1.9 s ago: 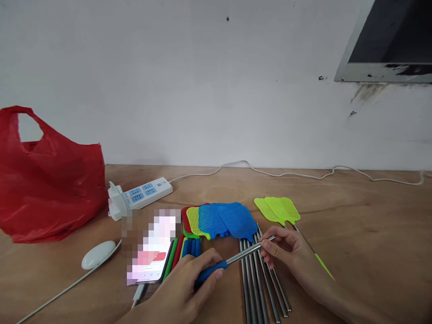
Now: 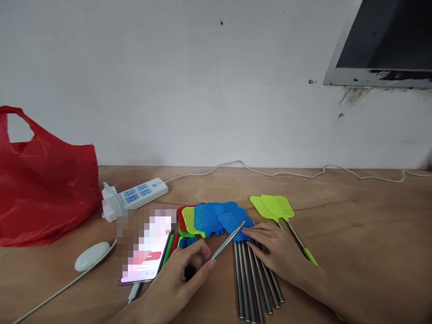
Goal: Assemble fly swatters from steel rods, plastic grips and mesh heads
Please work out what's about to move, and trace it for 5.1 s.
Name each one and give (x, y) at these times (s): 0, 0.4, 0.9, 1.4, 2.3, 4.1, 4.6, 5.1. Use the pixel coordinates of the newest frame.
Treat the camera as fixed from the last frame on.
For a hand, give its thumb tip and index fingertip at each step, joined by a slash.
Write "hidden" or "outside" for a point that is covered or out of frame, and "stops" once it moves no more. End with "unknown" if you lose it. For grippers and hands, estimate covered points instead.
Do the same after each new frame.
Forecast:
steel rod with blue grip: (217, 252) (220, 254) (221, 260) (222, 258) (221, 256) (221, 261) (219, 263) (218, 256)
blue mesh swatter head: (236, 221) (244, 219) (275, 200) (272, 208) (271, 211) (271, 219) (271, 220) (265, 212)
left hand: (216, 261)/(208, 272) (216, 263)/(208, 274) (218, 269)/(210, 278) (217, 268)/(210, 278) (216, 267)/(209, 275) (218, 269)/(211, 277) (218, 270)/(211, 276) (216, 263)/(208, 272)
right hand: (250, 243)/(236, 235) (262, 229)/(249, 221) (265, 215)/(270, 214) (262, 223)/(263, 218) (261, 230)/(262, 232) unknown

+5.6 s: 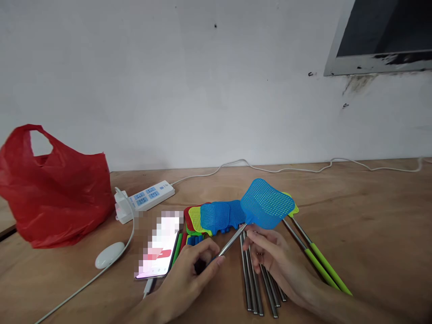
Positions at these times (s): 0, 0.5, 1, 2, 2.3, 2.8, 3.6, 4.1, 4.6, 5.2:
steel rod with blue grip: (223, 251) (230, 258) (230, 250) (234, 240) (232, 239) (230, 243) (229, 254) (290, 243) (288, 249) (293, 264)
blue mesh swatter head: (267, 204) (282, 220) (291, 202) (306, 198) (305, 200) (301, 209) (298, 222) (266, 181) (261, 197) (260, 206)
left hand: (224, 256)/(218, 267) (230, 268)/(222, 282) (230, 262)/(220, 281) (222, 258)/(218, 271) (220, 260)/(217, 272) (222, 263)/(214, 277) (227, 268)/(219, 281) (216, 250)/(213, 261) (207, 245)/(202, 261) (202, 243)/(197, 255)
right hand: (250, 230)/(245, 233) (252, 238)/(250, 240) (267, 217)/(265, 220) (281, 208)/(279, 217) (277, 210)/(276, 217) (277, 213)/(267, 226) (270, 227)/(255, 241) (274, 204)/(274, 214) (269, 216)/(282, 228) (269, 226)/(262, 223)

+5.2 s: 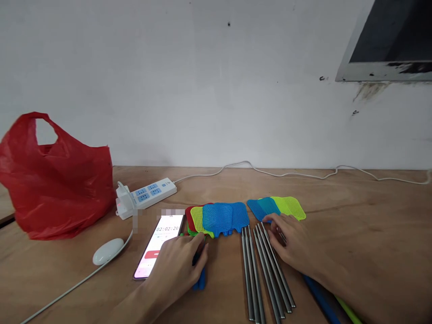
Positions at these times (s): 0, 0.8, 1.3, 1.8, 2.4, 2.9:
blue plastic grip: (202, 274) (208, 266) (217, 265) (222, 266) (220, 261) (221, 259)
steel rod: (278, 265) (280, 266) (288, 253) (272, 235) (265, 231) (259, 239)
left hand: (203, 244)/(198, 256) (211, 260)/(199, 271) (216, 268)/(207, 279) (222, 267)/(219, 271) (220, 264)/(218, 266) (223, 262)/(223, 259)
right hand: (273, 230)/(266, 227) (272, 245)/(262, 235) (278, 235)/(275, 221) (281, 217)/(279, 219) (278, 215)/(274, 220) (264, 232)/(260, 236)

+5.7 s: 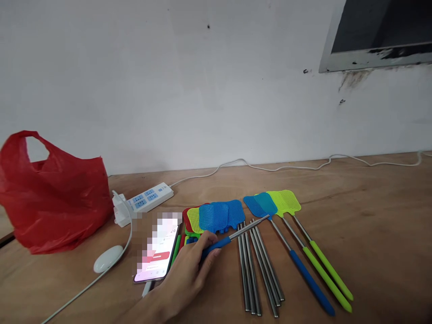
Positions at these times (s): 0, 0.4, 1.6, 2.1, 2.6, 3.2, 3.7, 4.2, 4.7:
blue plastic grip: (213, 248) (212, 249) (259, 273) (302, 277) (303, 279) (301, 281) (302, 282) (312, 291) (322, 305)
steel rod: (248, 227) (247, 227) (271, 221) (279, 225) (278, 228) (277, 230) (276, 229) (271, 249) (268, 275)
blue mesh swatter head: (213, 217) (213, 217) (212, 217) (216, 240) (215, 241) (215, 243) (216, 246) (213, 237) (215, 238)
left hand: (217, 250)/(219, 250) (216, 251)/(219, 251) (212, 244)/(217, 230) (218, 258)/(217, 224) (213, 269)/(217, 219) (216, 278)/(219, 222) (216, 276)/(216, 225) (217, 257)/(210, 215) (224, 260)/(205, 213)

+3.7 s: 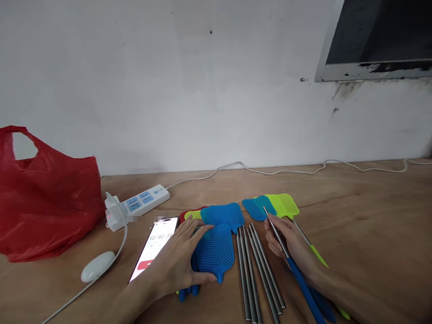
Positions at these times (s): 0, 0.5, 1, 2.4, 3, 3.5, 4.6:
blue plastic grip: (304, 288) (316, 297) (327, 312) (321, 316) (302, 300) (221, 277) (212, 287)
steel rod: (277, 233) (273, 253) (270, 281) (277, 287) (277, 250) (253, 239) (242, 262)
blue mesh swatter head: (215, 250) (212, 241) (214, 242) (217, 245) (252, 200) (284, 200) (292, 227)
left hand: (215, 283)/(215, 228) (217, 262)/(209, 218) (223, 265)/(204, 216) (211, 241)/(205, 220) (197, 227)/(199, 225) (224, 259)/(225, 269) (232, 281)/(223, 299)
right hand: (267, 214)/(267, 233) (256, 230)/(254, 255) (249, 274)/(242, 295) (248, 269)/(254, 296) (261, 221)/(257, 237) (264, 222)/(257, 224) (256, 245)/(254, 246)

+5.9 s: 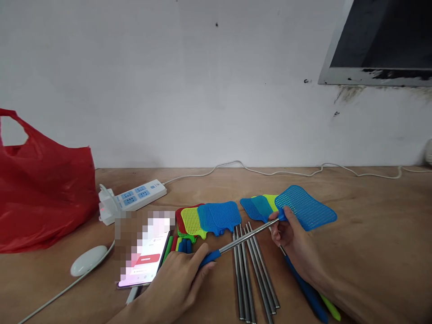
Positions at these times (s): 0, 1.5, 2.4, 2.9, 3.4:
blue plastic grip: (206, 260) (240, 289) (309, 297) (298, 289) (295, 290)
steel rod: (248, 235) (260, 239) (267, 229) (265, 225) (268, 230)
blue mesh swatter head: (305, 207) (278, 191) (248, 195) (245, 197) (253, 199)
left hand: (212, 262)/(210, 262) (220, 274)/(215, 293) (219, 274)/(212, 293) stops
right hand: (284, 205)/(273, 217) (264, 220)/(256, 232) (265, 229)/(260, 216) (259, 226)/(254, 207) (263, 227)/(259, 212)

